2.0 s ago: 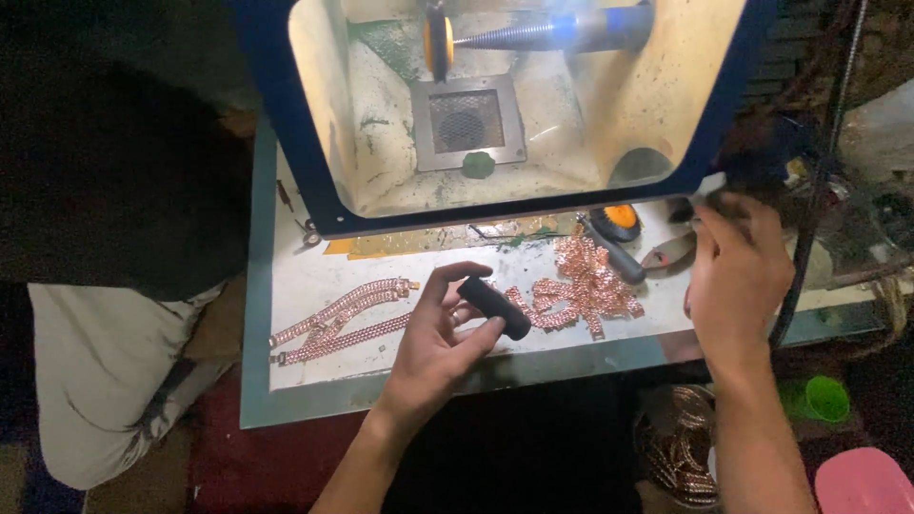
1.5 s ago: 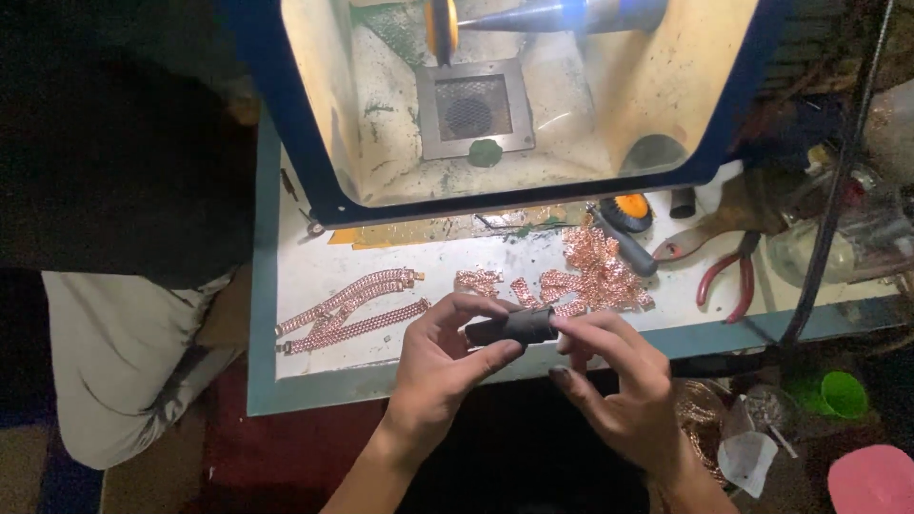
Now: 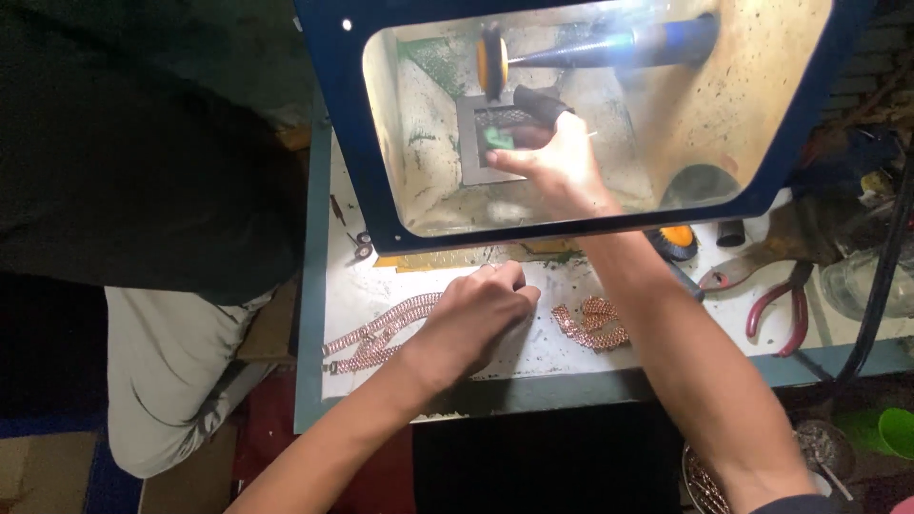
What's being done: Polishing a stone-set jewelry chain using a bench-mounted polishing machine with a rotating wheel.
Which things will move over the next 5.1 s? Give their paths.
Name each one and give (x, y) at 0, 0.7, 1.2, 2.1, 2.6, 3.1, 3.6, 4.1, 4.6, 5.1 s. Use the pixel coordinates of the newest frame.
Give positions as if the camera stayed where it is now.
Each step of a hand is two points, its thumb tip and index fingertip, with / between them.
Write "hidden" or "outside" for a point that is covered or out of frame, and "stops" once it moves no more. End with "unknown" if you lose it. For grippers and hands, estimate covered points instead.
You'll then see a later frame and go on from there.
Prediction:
rose-gold link chain: hidden (500, 283) (491, 300) (498, 136) (500, 109) stops
green polishing compound lump: (498, 138) (510, 109) (517, 107) hidden hidden hidden hidden hidden hidden hidden
black rubber finger sleeve: (541, 106) (565, 87) (578, 90) (524, 134) (525, 107) (523, 103) (520, 108) stops
left hand: (480, 311)/(497, 319) (513, 292)/(524, 291) (517, 240)/(509, 243) (490, 105)/(495, 109) (497, 101)/(489, 87) (489, 100)/(481, 86) (481, 102)/(472, 88) (486, 105)/(477, 93) (481, 105)/(472, 93) (490, 105)/(478, 91)
right hand: (485, 156)/(515, 97) (486, 115)/(536, 65) (497, 121)/(548, 70) (493, 144)/(485, 144) (492, 108)/(486, 124) (488, 103)/(486, 133) (486, 111)/(477, 124) (491, 109)/(478, 116) (487, 107)/(478, 123) (493, 110)/(483, 114)

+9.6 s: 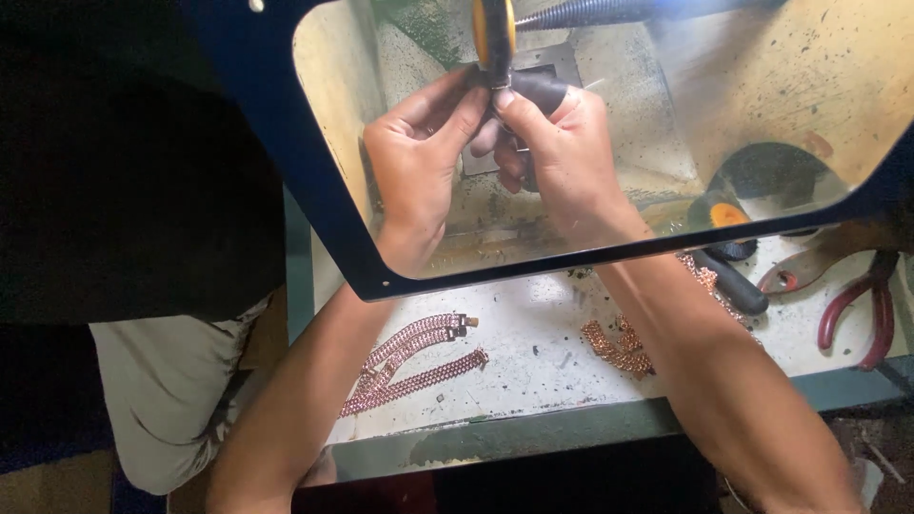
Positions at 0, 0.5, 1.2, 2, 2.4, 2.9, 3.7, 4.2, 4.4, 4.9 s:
rose-gold link chain: (501, 90) (497, 112) (492, 141) (503, 94) (498, 91) (497, 89) (494, 89) (488, 88) (490, 89) (495, 90)
black rubber finger sleeve: (537, 90) (540, 121) (530, 128) (537, 86) (535, 86) stops
left hand: (486, 92)/(472, 62) (512, 152)/(522, 132) (487, 103)/(491, 100) (492, 87)/(483, 65) (487, 87)/(477, 63) (480, 86)/(473, 66) stops
right hand: (496, 92)/(484, 113) (503, 137)/(497, 173) (485, 166)/(476, 153) (498, 97)/(493, 121) (496, 89)/(486, 116) (490, 89)/(482, 125) (484, 79)/(479, 125) (471, 81)/(469, 134) (481, 81)/(474, 125) (486, 80)/(475, 123)

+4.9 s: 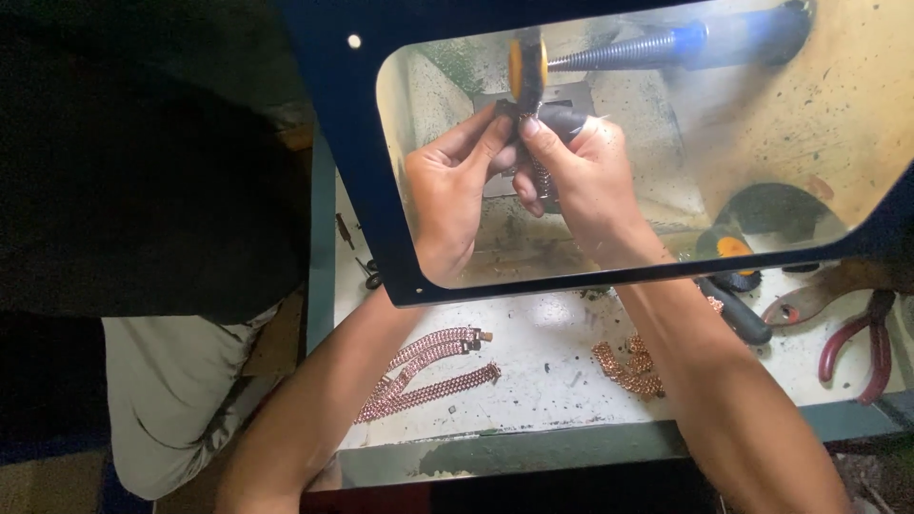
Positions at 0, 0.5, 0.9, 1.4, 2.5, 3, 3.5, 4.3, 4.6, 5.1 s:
right hand: (520, 113)/(506, 151) (514, 120)/(502, 151) (517, 128)/(506, 155) (519, 119)/(507, 153) (517, 129)/(508, 144) (520, 116)/(507, 149) (520, 117)/(510, 150) (522, 122)/(536, 171) (520, 112)/(536, 162) (520, 121)/(534, 164)

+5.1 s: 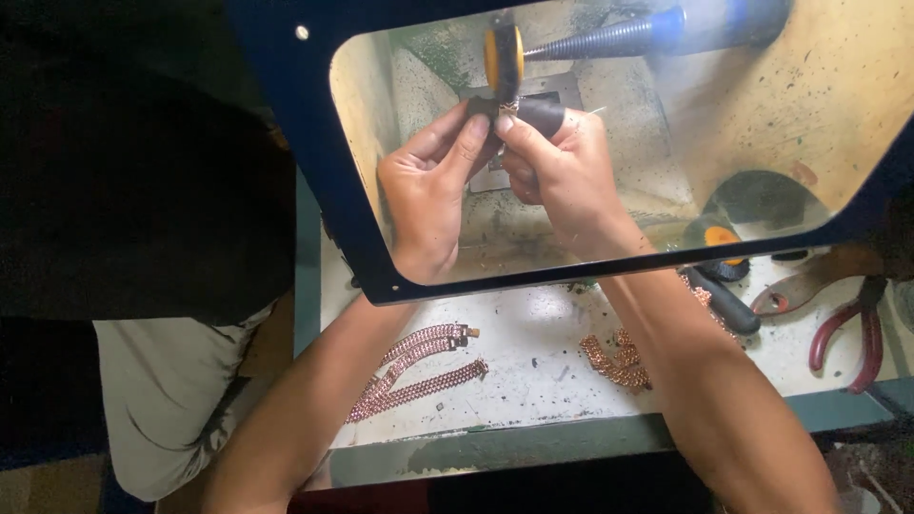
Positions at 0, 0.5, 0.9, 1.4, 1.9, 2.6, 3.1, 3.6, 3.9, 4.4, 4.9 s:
rose-gold link chain: (508, 110) (503, 113) (502, 113) (498, 122) (528, 172) (509, 122) (523, 100) (515, 102) (497, 125) (514, 104) (497, 112)
black rubber finger sleeve: (537, 114) (533, 118) (531, 114) (526, 125) (546, 180) (553, 115) (550, 96) (544, 95) (545, 115) (552, 99) (542, 103)
left hand: (490, 115)/(477, 94) (481, 123)/(469, 91) (482, 121)/(471, 91) (485, 135)/(456, 97) (522, 178)/(524, 166) (496, 118)/(486, 101) (489, 97)/(481, 85) (478, 100)/(473, 83) (482, 124)/(473, 96) (490, 101)/(483, 86) (470, 111)/(466, 95)
right hand: (499, 113)/(513, 156) (490, 125)/(521, 160) (490, 121)/(516, 154) (486, 137)/(499, 173) (534, 204)/(534, 235) (515, 121)/(524, 147) (533, 103)/(561, 124) (523, 111)/(563, 130) (508, 134)/(525, 162) (525, 102)/(525, 122) (510, 125)/(501, 139)

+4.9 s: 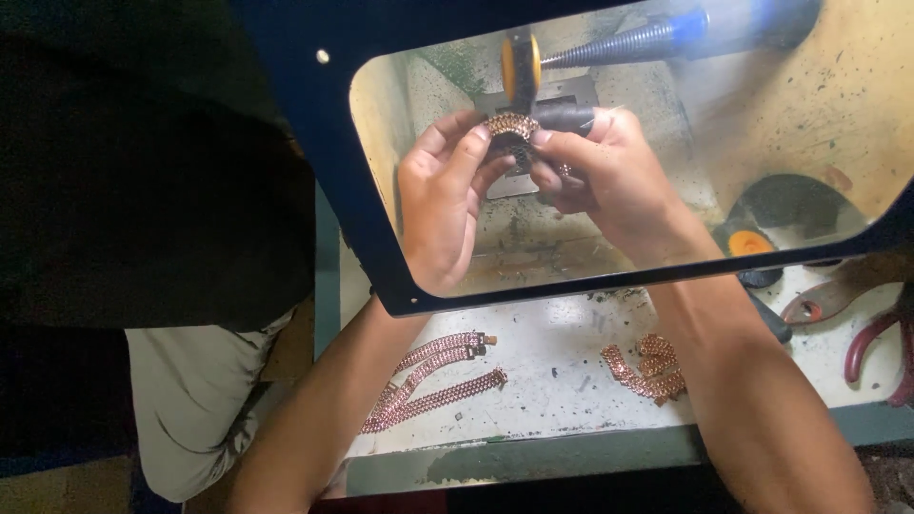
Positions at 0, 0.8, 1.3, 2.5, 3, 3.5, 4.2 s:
rose-gold link chain: (514, 126) (525, 128) (530, 121) (532, 136) (536, 118) (525, 124) (526, 123)
black rubber finger sleeve: (560, 116) (573, 121) (560, 115) (580, 118) (562, 114) (573, 117) (569, 120)
left hand: (487, 125)/(483, 108) (498, 126)/(498, 113) (480, 125)/(488, 108) (514, 136)/(513, 122) (487, 120)/(489, 102) (506, 137)/(503, 111) (501, 136)/(501, 117)
right hand: (527, 138)/(518, 152) (537, 131)/(547, 166) (533, 129)/(545, 153) (542, 130)/(559, 162) (540, 128)/(571, 147) (537, 131)/(538, 151) (536, 136)/(524, 148)

